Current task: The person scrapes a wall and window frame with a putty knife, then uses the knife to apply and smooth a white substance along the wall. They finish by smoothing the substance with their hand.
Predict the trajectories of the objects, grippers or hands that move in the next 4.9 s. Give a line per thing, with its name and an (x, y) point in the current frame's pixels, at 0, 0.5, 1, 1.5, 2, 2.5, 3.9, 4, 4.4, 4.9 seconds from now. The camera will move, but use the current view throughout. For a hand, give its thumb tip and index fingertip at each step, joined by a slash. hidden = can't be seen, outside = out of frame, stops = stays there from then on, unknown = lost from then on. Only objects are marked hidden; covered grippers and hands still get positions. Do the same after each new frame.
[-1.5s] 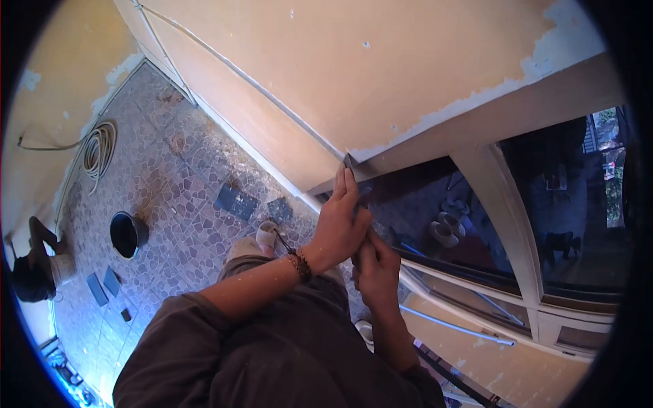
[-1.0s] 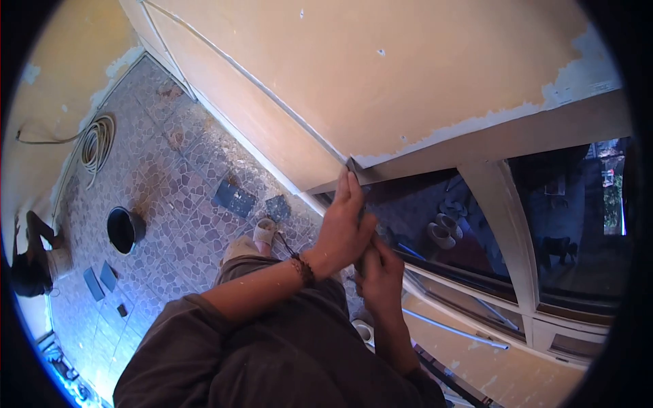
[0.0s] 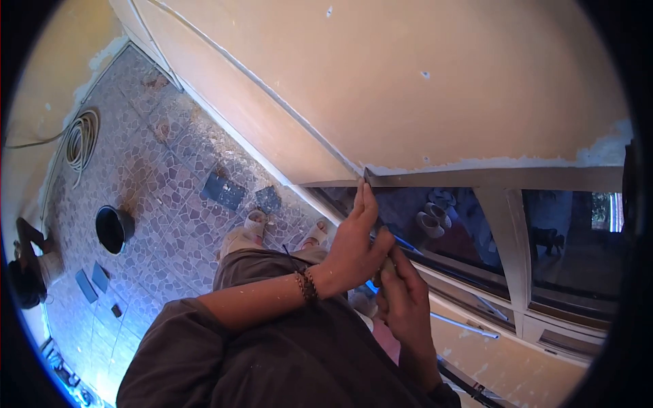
metal putty knife with wooden handle: (377, 228) (378, 225) (374, 220) (369, 212) (376, 226) (376, 224) (360, 212) (359, 209) (366, 219) (363, 222)
left hand: (382, 231)/(366, 180) (386, 227)/(368, 180) (384, 218)/(364, 176) (380, 209)/(359, 178) (381, 227)/(363, 183) (382, 224)/(360, 176) (364, 213)/(349, 163) (359, 212)/(347, 163) (368, 222)/(362, 173) (364, 225)/(361, 174)
right hand: (388, 263)/(383, 241) (390, 265)/(388, 240) (390, 254)/(388, 232) (383, 246)/(380, 229) (385, 263)/(379, 245) (386, 262)/(380, 242) (367, 247)/(365, 228) (367, 243)/(361, 224) (368, 248)/(364, 229) (365, 249)/(360, 231)

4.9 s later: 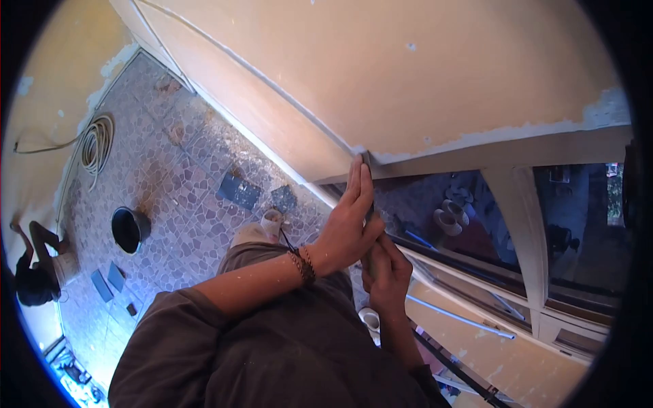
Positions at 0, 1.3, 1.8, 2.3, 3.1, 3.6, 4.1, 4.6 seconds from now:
metal putty knife with wooden handle: (370, 212) (353, 192) (347, 183) (366, 204) (367, 209) (375, 210) (385, 222) (374, 203)
left hand: (372, 215)/(365, 162) (357, 193)/(340, 141) (352, 182)/(331, 131) (367, 205)/(353, 154) (370, 210)/(357, 161) (380, 209)/(359, 161) (396, 229)/(382, 172) (367, 179)/(381, 186)
right hand: (373, 241)/(368, 223) (361, 228)/(356, 211) (357, 215)/(351, 201) (371, 232)/(365, 215) (369, 239)/(363, 223) (379, 240)/(374, 222) (388, 264)/(388, 241) (369, 231)/(362, 226)

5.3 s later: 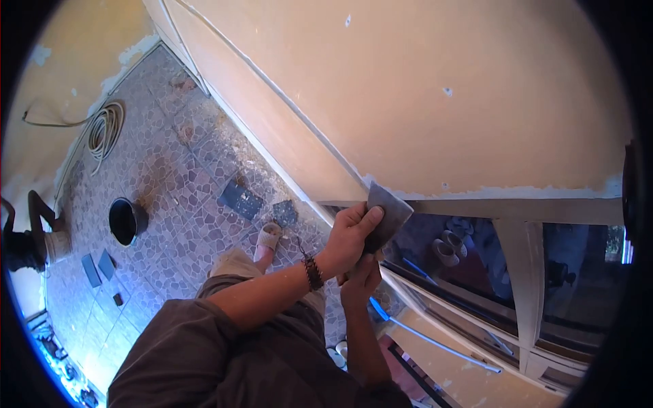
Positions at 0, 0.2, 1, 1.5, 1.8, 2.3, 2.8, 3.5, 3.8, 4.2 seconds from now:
metal putty knife with wooden handle: (377, 231) (379, 231) (382, 237) (365, 240) (368, 223) (362, 212) (361, 211) (354, 227) (342, 213) (325, 224)
left hand: (378, 209)/(389, 215) (378, 211)/(388, 214) (378, 220)/(387, 224) (355, 232)/(356, 245) (350, 228)/(352, 217) (344, 221)/(345, 223) (342, 216)/(343, 214) (315, 210)/(314, 210) (350, 199)/(345, 205) (341, 206)/(333, 216)
right hand: (369, 255)/(351, 260) (369, 253)/(353, 261) (358, 260)/(347, 257) (369, 229)/(365, 220) (368, 205)/(357, 208) (362, 192)/(357, 195) (363, 189)/(353, 195) (359, 221)/(342, 222) (340, 209)/(338, 205) (290, 231)/(325, 230)

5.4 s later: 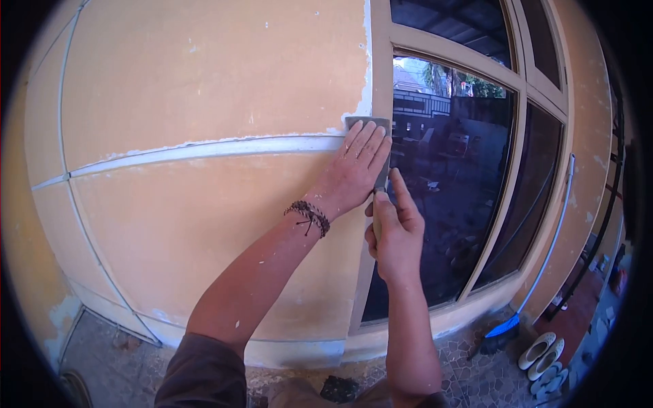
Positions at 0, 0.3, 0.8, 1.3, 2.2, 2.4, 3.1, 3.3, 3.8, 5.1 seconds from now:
metal putty knife with wooden handle: (377, 173) (380, 175) (382, 160) (382, 160) (388, 150) (392, 150) (392, 139) (395, 140) (395, 133) (399, 134)
left hand: (374, 170)/(388, 140) (374, 168)/(390, 138) (376, 154)/(393, 125) (377, 157)/(392, 129) (387, 143)/(394, 111) (389, 143)/(397, 109) (389, 132)/(396, 98) (391, 135)/(398, 102) (393, 128)/(399, 96) (399, 130)/(400, 97)
right hand: (381, 195)/(391, 175) (379, 194)/(383, 176) (384, 180)/(384, 164) (384, 180)/(386, 164) (398, 162)/(394, 147) (404, 164)/(399, 148) (403, 153)/(398, 137) (406, 153)/(402, 138) (405, 149)/(401, 135) (410, 151)/(406, 135)

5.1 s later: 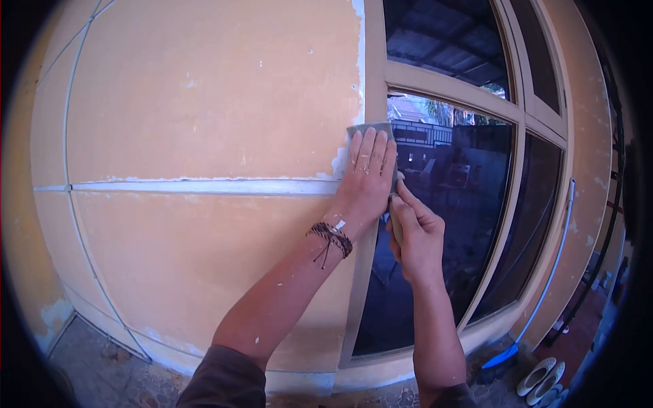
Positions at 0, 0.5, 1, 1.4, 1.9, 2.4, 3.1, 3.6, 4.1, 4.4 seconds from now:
metal putty knife with wooden handle: (388, 181) (398, 173) (389, 182) (386, 180) (388, 165) (388, 157) (387, 150) (390, 128) (394, 149) (394, 146)
left hand: (389, 174)/(391, 141) (399, 167)/(396, 132) (393, 177)/(392, 144) (390, 170)/(391, 138) (391, 161)/(391, 130) (390, 148)/(393, 116) (386, 143)/(391, 111) (389, 124)/(393, 90) (393, 146)/(396, 110) (392, 143)/(396, 108)
right hand: (397, 199)/(394, 182) (413, 187)/(407, 172) (397, 202)/(395, 185) (395, 198)/(391, 183) (396, 181)/(392, 169) (399, 165)/(395, 151) (396, 159)/(393, 144) (401, 137)/(398, 127) (404, 164)/(401, 152) (404, 160)/(400, 152)

